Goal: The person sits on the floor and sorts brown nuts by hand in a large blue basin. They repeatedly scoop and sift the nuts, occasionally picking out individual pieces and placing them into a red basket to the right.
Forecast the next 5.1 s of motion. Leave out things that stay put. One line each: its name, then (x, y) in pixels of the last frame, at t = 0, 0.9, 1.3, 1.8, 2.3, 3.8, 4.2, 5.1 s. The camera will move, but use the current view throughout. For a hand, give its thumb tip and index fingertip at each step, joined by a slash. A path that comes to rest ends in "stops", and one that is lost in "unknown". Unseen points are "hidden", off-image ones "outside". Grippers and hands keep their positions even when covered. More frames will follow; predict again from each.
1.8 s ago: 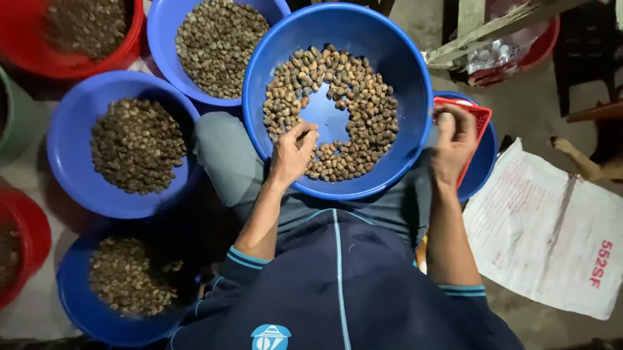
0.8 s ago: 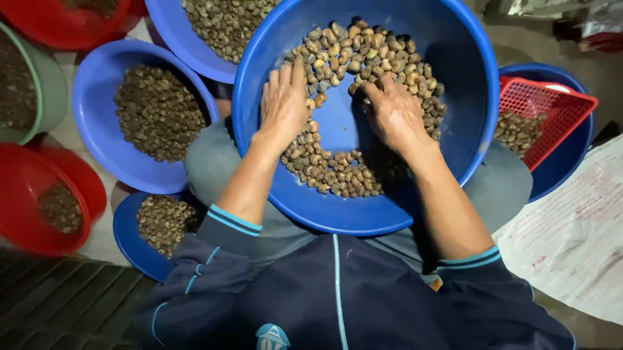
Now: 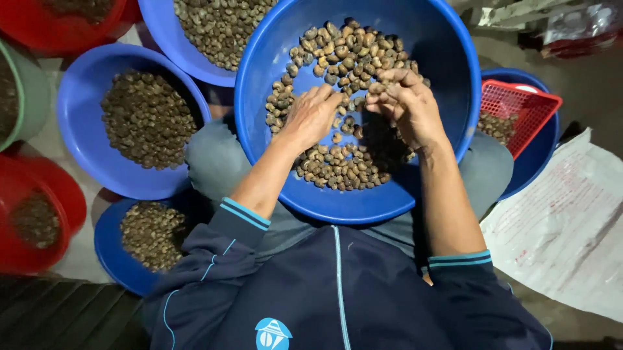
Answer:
handful of brown nuts: (378, 89) hidden hidden hidden (370, 112) (383, 111) stops
left hand: (332, 109)/(337, 101) (324, 78)/(330, 90) (316, 86)/(324, 78) (328, 100)/(316, 94) (324, 102)/(322, 90) (328, 76)/(331, 91) (339, 106)/(339, 100) (331, 74)/(333, 87)
right hand: (390, 87)/(384, 74) (354, 120)/(362, 111) (347, 108)/(351, 104) (351, 107)/(359, 108) (369, 89)/(363, 103) (391, 74)/(385, 103) (378, 85)/(378, 91) (342, 124)/(351, 121)

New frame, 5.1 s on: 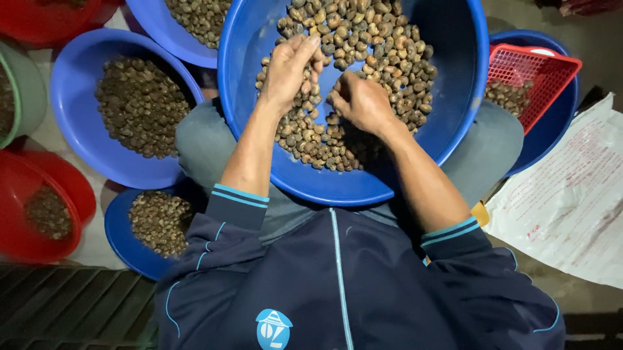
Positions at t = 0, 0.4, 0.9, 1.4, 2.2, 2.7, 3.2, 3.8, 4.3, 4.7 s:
handful of brown nuts: (373, 78) (373, 77) hidden hidden hidden hidden hidden hidden (391, 69) (396, 67)
left hand: (315, 42)/(319, 56) (323, 63)/(323, 61) (315, 53)/(314, 87) (282, 30)/(288, 50) (306, 67)/(296, 65) (327, 72)/(319, 71) (332, 78)/(333, 82) (341, 105)/(330, 93) (340, 115)/(335, 105) (349, 90)/(348, 90)
right hand: (335, 98)/(344, 93) (383, 44)/(362, 50) (348, 86)/(356, 80) (341, 93)/(364, 76) (368, 44)/(368, 64) (361, 72)/(370, 61) (387, 78)/(399, 100) (357, 58)/(362, 63) (395, 32)/(390, 46) (404, 29)/(395, 37)

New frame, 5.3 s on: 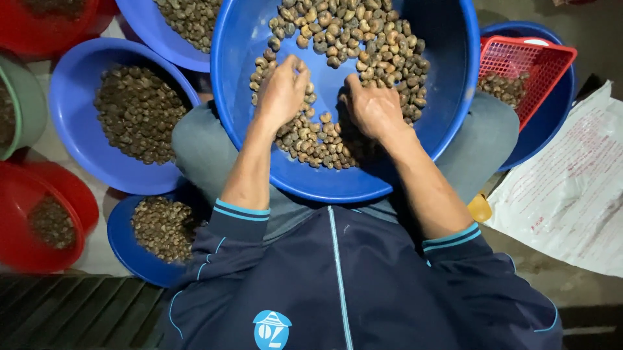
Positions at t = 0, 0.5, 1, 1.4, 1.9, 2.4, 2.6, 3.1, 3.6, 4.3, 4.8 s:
handful of brown nuts: hidden hidden (363, 97) (359, 92) (362, 90) (366, 89) (500, 75) (510, 147) hidden hidden hidden
left hand: (306, 73)/(304, 73) (314, 92)/(303, 82) (313, 80)/(308, 81) (312, 62)/(307, 63) (349, 82)/(353, 80) (275, 51)/(278, 46) (272, 73)/(271, 69) (283, 92)/(276, 85) (279, 95)/(273, 83) (276, 91)/(273, 70) (267, 95)/(271, 81)
right hand: (356, 92)/(358, 87) (349, 100)/(349, 95) (359, 72)/(351, 81) (359, 60)/(346, 77) (345, 74)/(337, 88) (378, 59)/(368, 71) (530, 46)/(508, 52) (528, 136)/(524, 134) (584, 101)/(580, 93) (309, 165)/(295, 149) (316, 129)/(285, 101)

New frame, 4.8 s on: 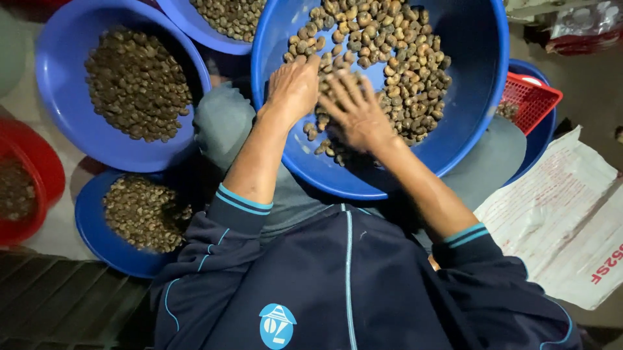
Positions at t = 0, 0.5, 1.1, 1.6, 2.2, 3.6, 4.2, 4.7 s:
left hand: (305, 84)/(312, 70) (325, 88)/(328, 81) (322, 93)/(326, 84) (345, 78)/(353, 70) (337, 107)/(335, 97) (350, 63)/(363, 70) (335, 89)/(339, 78) (332, 90)/(336, 79)
right hand: (342, 126)/(318, 92) (387, 116)/(389, 86) (359, 104)/(354, 92) (367, 102)/(366, 87) (371, 96)/(376, 88) (380, 80)/(386, 99) (353, 113)/(359, 105) (350, 102)/(358, 101)

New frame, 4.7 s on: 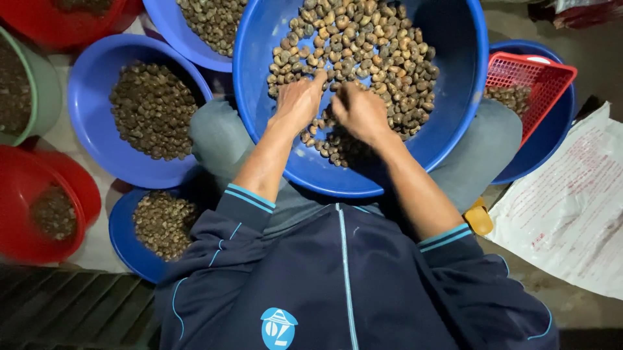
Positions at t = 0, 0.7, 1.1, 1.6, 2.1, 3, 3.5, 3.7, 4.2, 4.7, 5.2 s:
handful of brown nuts: hidden (375, 87) (373, 87) hidden hidden (385, 83) (381, 85) (376, 89) (362, 98) (348, 107) (343, 98)
small handful of brown nuts: hidden (319, 87) (317, 83) (315, 77) (313, 72) hidden hidden hidden hidden (323, 84) hidden
left hand: (318, 91)/(321, 80) (325, 68)/(339, 75) (334, 90)/(332, 86) (329, 100)/(330, 90) (334, 73)/(328, 74) (344, 94)/(343, 93) (336, 103)/(334, 103) (335, 106)/(337, 103) (339, 86)/(337, 83) (330, 66)/(333, 61) (355, 100)/(362, 92)
right hand: (334, 101)/(343, 99) (377, 58)/(366, 68) (372, 62)/(364, 67) (350, 88)/(351, 83) (345, 92)/(352, 89) (397, 50)/(383, 66) (381, 63)/(379, 58) (372, 69)/(372, 69) (355, 92)/(365, 92) (349, 81)/(339, 94) (356, 80)/(341, 81)

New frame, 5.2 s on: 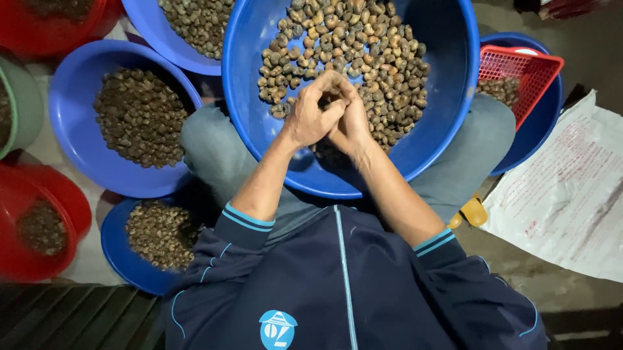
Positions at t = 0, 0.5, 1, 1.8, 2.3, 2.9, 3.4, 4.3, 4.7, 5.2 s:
handful of brown nuts: (331, 99) (360, 99) (569, 127) hidden hidden hidden hidden hidden hidden hidden
left hand: (343, 101)/(349, 93) (309, 68)/(313, 61) (314, 95)/(313, 88) (317, 113)/(314, 107) (320, 122)/(319, 109) (310, 117)/(312, 102) (312, 83)/(306, 64) (299, 110)/(299, 100) (315, 103)/(309, 99) (319, 88)/(319, 93)
right hand: (344, 80)/(329, 81) (367, 68)/(350, 83) (604, 113)/(583, 108) (608, 89)/(606, 80) (358, 114)/(359, 101) (347, 112)/(349, 100) (331, 107)/(335, 104) (365, 76)/(354, 73) (351, 81)/(352, 98) (336, 107)/(344, 98)

